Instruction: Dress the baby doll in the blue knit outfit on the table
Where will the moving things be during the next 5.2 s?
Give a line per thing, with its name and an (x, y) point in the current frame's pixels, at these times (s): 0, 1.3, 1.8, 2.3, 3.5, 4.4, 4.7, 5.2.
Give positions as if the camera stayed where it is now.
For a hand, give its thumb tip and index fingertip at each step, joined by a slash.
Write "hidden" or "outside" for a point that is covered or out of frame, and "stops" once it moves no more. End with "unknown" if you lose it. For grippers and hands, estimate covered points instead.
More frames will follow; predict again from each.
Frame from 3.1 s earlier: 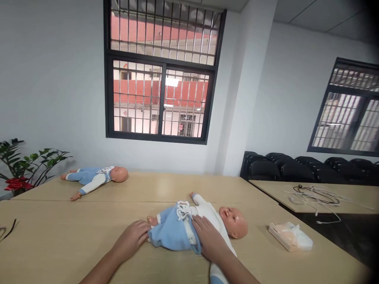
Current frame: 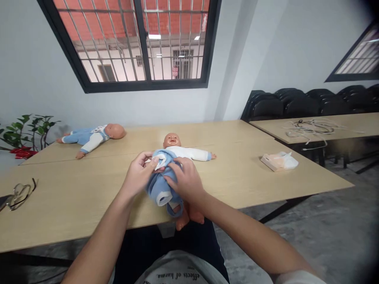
blue knit overalls: (162, 180) (178, 177) (178, 178) (179, 177) (177, 181) (177, 177) (181, 172) (182, 172)
left hand: (160, 156)/(158, 155) (155, 186)/(160, 179) (161, 157)/(162, 159) (166, 169)/(165, 161) (167, 168)/(167, 170) (159, 159)/(166, 159) (170, 178)/(173, 169) (168, 177)/(174, 167)
right hand: (166, 174)/(165, 161) (218, 179)/(211, 182) (173, 152)/(177, 142) (189, 143)/(189, 142) (170, 165)/(174, 165) (173, 170)/(172, 167) (176, 158)/(171, 157) (176, 169)/(168, 162)

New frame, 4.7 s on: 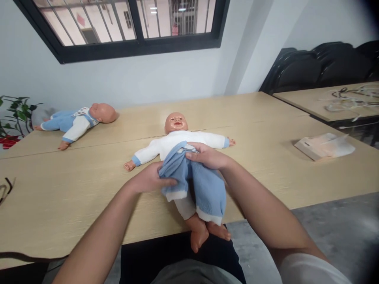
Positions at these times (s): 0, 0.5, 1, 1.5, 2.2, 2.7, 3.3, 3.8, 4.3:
baby doll in white knit clothes: (180, 151) (180, 151) (180, 151) (185, 156) (192, 136) stops
blue knit overalls: (192, 175) (194, 175) (208, 202) (212, 215) (207, 196) (201, 186) (199, 182) (201, 179) (199, 179)
left hand: (176, 183)/(179, 165) (173, 185)/(181, 164) (189, 213)/(194, 205) (198, 229)/(194, 218) (187, 210)/(189, 204) (178, 175)/(173, 168) (172, 163)/(165, 170) (179, 168)/(179, 156) (185, 172)/(174, 150)
right hand: (184, 156)/(176, 151) (184, 172)/(172, 159) (181, 157)/(177, 164) (178, 176)/(178, 165) (194, 132)/(195, 126) (182, 147)/(182, 131) (181, 144)/(186, 129) (189, 140)/(198, 127) (186, 143)/(192, 130)

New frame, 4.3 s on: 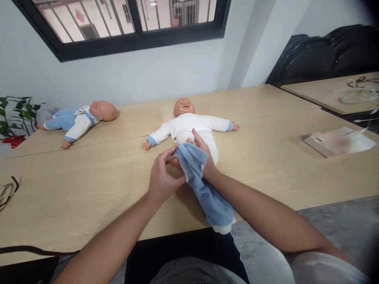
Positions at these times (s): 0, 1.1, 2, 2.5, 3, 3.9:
baby doll in white knit clothes: (191, 133) (191, 135) (193, 145) stops
blue knit overalls: (200, 177) (191, 149) (203, 159) (199, 156) stops
left hand: (186, 170)/(174, 147) (163, 168)/(155, 146) (183, 198)/(179, 192) (183, 126)/(185, 127) (176, 136)/(177, 140) (191, 135)/(194, 134)
right hand: (187, 140)/(192, 125) (209, 130)/(207, 116) (205, 130)/(200, 111) (209, 135)/(201, 112) (208, 130)/(200, 118) (209, 123)/(200, 125)

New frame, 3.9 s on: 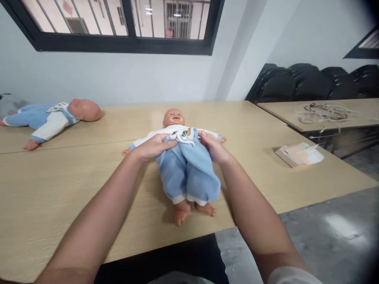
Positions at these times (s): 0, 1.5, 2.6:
blue knit overalls: (187, 166) (181, 157) (183, 157)
right hand: (198, 132)/(189, 134) (194, 145)/(182, 136) (196, 145)/(187, 139)

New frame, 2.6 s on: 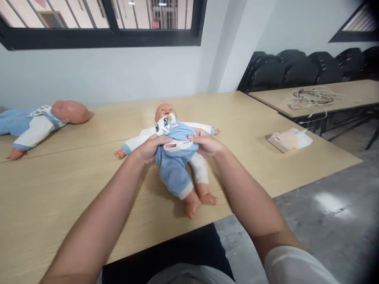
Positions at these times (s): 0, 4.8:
baby doll in white knit clothes: (176, 150) (174, 135)
blue knit overalls: (176, 151) (196, 152)
left hand: (176, 140)/(180, 135) (189, 157)/(193, 146)
right hand: (188, 139)/(179, 134) (195, 127)/(191, 134)

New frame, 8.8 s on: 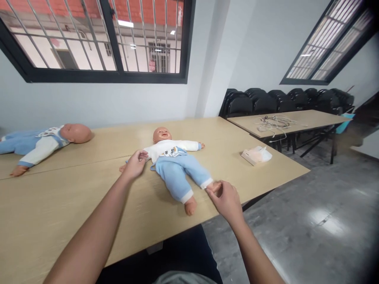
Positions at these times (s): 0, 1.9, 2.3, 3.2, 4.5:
baby doll in white knit clothes: (169, 155) (163, 161) (166, 163) (169, 164) (156, 166)
blue knit overalls: (179, 170) hidden (180, 171) (173, 175) (150, 176)
right hand: (208, 189)/(216, 186) (207, 201)/(211, 199) (163, 231)/(162, 224) (204, 201)/(202, 195) (166, 182)/(167, 182)

